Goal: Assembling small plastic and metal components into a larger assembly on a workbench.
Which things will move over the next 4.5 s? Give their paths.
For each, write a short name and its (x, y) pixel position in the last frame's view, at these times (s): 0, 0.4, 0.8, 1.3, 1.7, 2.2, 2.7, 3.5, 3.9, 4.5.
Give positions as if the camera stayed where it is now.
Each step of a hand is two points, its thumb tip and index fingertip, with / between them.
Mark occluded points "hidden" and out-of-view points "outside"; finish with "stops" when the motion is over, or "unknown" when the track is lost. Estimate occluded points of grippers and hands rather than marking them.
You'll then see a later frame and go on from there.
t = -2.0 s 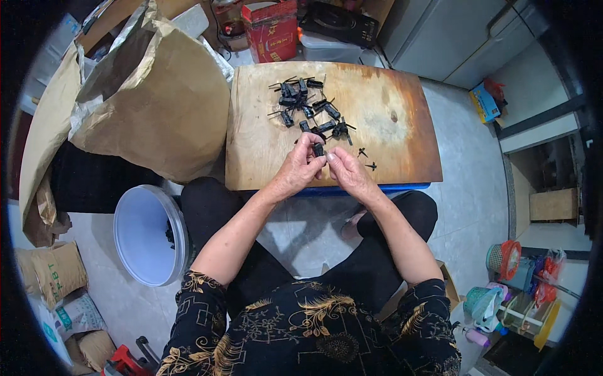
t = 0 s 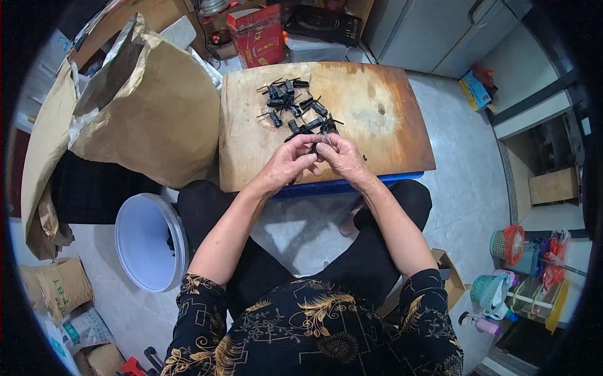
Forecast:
black plastic part with thin stem: (316, 147) (309, 138) (310, 135) (300, 145) hidden hidden hidden hidden hidden hidden
black plastic part with thin stem: (329, 126) (329, 126) (329, 126) (329, 126) (332, 125) (340, 117) (317, 172) (301, 177) (304, 179) (299, 175)
small metal blade: (326, 139) (316, 141) (313, 139) (302, 148) (329, 136) (349, 108) (322, 162) (316, 182) (312, 178) (309, 176)
left hand: (315, 154)/(320, 140) (307, 145)/(310, 132) (308, 143)/(311, 129) (298, 152)/(301, 139) (166, 190)/(164, 173) (169, 217)/(153, 198) (321, 203)/(317, 155) (310, 184)/(302, 167) (315, 186)/(305, 172) (305, 183)/(297, 165)
right hand: (317, 145)/(314, 150) (320, 141)/(310, 139) (314, 140)/(306, 138) (303, 146)/(295, 144) (331, 133)/(335, 120) (346, 105)/(346, 116) (313, 175)/(307, 174) (323, 176)/(314, 178) (314, 181)/(310, 187) (310, 175)/(305, 180)

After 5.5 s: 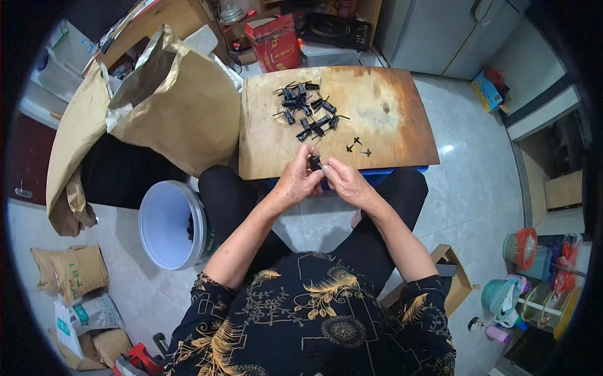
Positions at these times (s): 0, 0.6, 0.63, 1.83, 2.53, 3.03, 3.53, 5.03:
black plastic part with thin stem: (315, 163) (310, 136) (309, 136) (311, 133) (313, 126) (316, 126) (315, 134) hidden
black plastic part with thin stem: (334, 122) (334, 122) (334, 122) (334, 122) (334, 122) (334, 122) (334, 122) (320, 135)
small metal blade: (321, 164) hidden hidden (328, 123) (319, 127) (318, 130) (318, 137) (326, 137)
left hand: (324, 171)/(318, 157) (317, 144)/(313, 132) (315, 143)/(310, 131) (310, 130)/(318, 122) (313, 133)/(316, 121) (313, 133)/(316, 121) (313, 139)/(317, 124) (320, 146)/(321, 119)
right hand: (324, 169)/(325, 174) (317, 141)/(317, 141) (316, 140)/(315, 140) (318, 128)/(314, 126) (322, 127)/(315, 129) (319, 130)/(313, 127) (318, 136)/(313, 134) (326, 140)/(328, 148)

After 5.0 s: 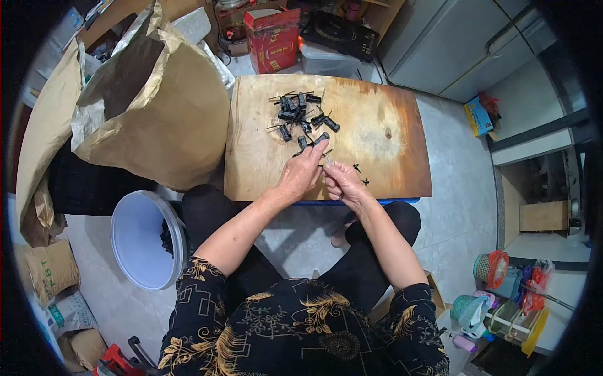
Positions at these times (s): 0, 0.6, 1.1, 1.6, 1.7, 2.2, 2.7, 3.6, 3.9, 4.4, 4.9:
black plastic part with thin stem: (320, 158) (316, 155) (315, 157) (313, 155) (312, 150) (296, 170) (319, 169) (323, 151) (324, 148) (289, 164) hidden
small metal blade: (328, 162) (324, 160) (321, 160) (326, 158) (327, 158) (333, 155) (339, 154) (324, 155) (325, 154) (310, 164) (327, 160)
left hand: (317, 168)/(325, 140) (322, 164)/(323, 151) (324, 168)/(321, 159) (318, 161)/(314, 149) (318, 155)/(314, 142) (308, 145)/(314, 134) (324, 163)/(333, 155) (320, 159)/(323, 146) (320, 157)/(324, 144) (283, 170)/(288, 156) (151, 243)/(141, 230)
right hand: (327, 165)/(328, 174) (325, 160)/(322, 164) (323, 161)/(319, 170) (317, 159)/(315, 158) (321, 155)/(316, 155) (326, 160)/(324, 158) (329, 162)/(323, 159) (326, 157)/(320, 154) (326, 154)/(320, 153) (314, 168)/(306, 165) (329, 160)/(324, 163)

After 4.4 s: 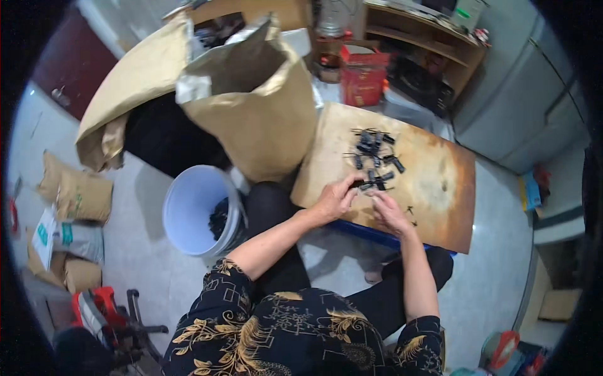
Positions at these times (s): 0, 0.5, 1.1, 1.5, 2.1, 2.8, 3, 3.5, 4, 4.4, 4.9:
black plastic part with thin stem: (380, 184) (380, 184) (380, 184) (380, 184) (385, 182) (376, 206) (370, 210) (364, 207) (356, 208) (353, 209) (352, 205)
small metal blade: (370, 193) (385, 194) (402, 201) (397, 194) (389, 189) (382, 215) (377, 219) (370, 217) (362, 212) (359, 211) (357, 208)
left hand: (348, 189)/(356, 179) (205, 213)/(200, 199) unknown
right hand: (373, 197)/(367, 194) (387, 194)/(382, 197) (401, 201)/(398, 202) (390, 195)/(390, 192) (390, 188)/(393, 186) (377, 219)/(376, 221) (375, 226)/(374, 227) (372, 223)/(371, 219) (365, 213)/(358, 215) (358, 214)/(355, 217) (357, 209)/(354, 215)

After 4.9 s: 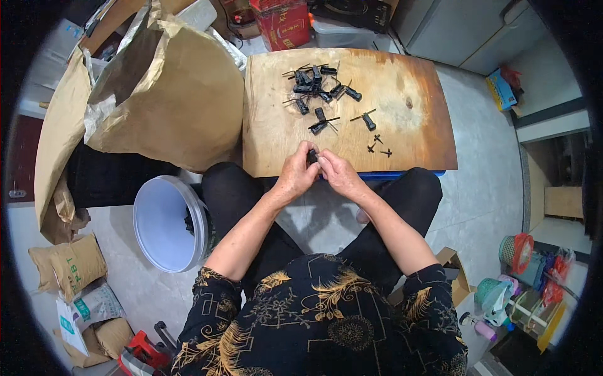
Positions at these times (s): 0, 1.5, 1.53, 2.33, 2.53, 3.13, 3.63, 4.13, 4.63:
black plastic part with thin stem: (312, 157) (322, 157) (321, 157) (315, 155) (314, 154) (299, 177) (301, 195) hidden hidden
black plastic part with thin stem: (368, 122) (368, 122) (368, 122) (368, 122) (368, 122) (356, 116) (324, 178) (323, 158) (324, 154)
small metal blade: (319, 158) (328, 159) (328, 159) (318, 156) (319, 157) (357, 122) (346, 140) (333, 160) (328, 159)
left hand: (319, 164)/(315, 152) (322, 166)/(325, 149) (321, 164)/(324, 147) (316, 161)/(317, 145) (315, 162)/(317, 144) (302, 151)/(308, 162) (318, 166)/(327, 175) (322, 165)/(323, 153) (324, 162)/(326, 150)
right hand: (319, 159)/(320, 166) (331, 159)/(321, 161) (331, 159)/(320, 161) (319, 155)/(311, 152) (319, 154)/(314, 154) (362, 124)/(367, 118) (341, 181)/(328, 170) (334, 160)/(326, 155) (329, 159)/(322, 155)

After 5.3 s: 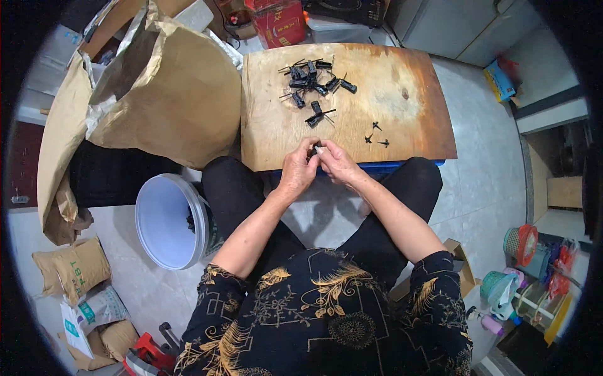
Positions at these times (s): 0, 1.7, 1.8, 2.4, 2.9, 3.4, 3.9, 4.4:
black plastic part with thin stem: (316, 148) (313, 152) (313, 152) (222, 151) (177, 243) hidden hidden hidden
black plastic part with thin stem: (315, 120) (315, 120) (315, 120) (315, 120) (317, 111) (313, 148) (308, 153) (309, 156)
small metal blade: (318, 149) (322, 156) (322, 156) (331, 120) (329, 115) (326, 157) (325, 157) (320, 158)
left hand: (315, 154)/(315, 138) (320, 159)/(317, 149) (320, 159)/(316, 148) (229, 149)/(221, 139) (151, 208)/(137, 200) (314, 160)/(312, 126) (317, 160)/(314, 145) (319, 162)/(316, 151)
right hand: (318, 154)/(315, 155) (323, 156)/(323, 162) (322, 156)/(323, 162) (327, 126)/(335, 120) (329, 115)/(332, 121) (323, 157)/(330, 168) (324, 155)/(325, 166) (319, 160)/(319, 167)

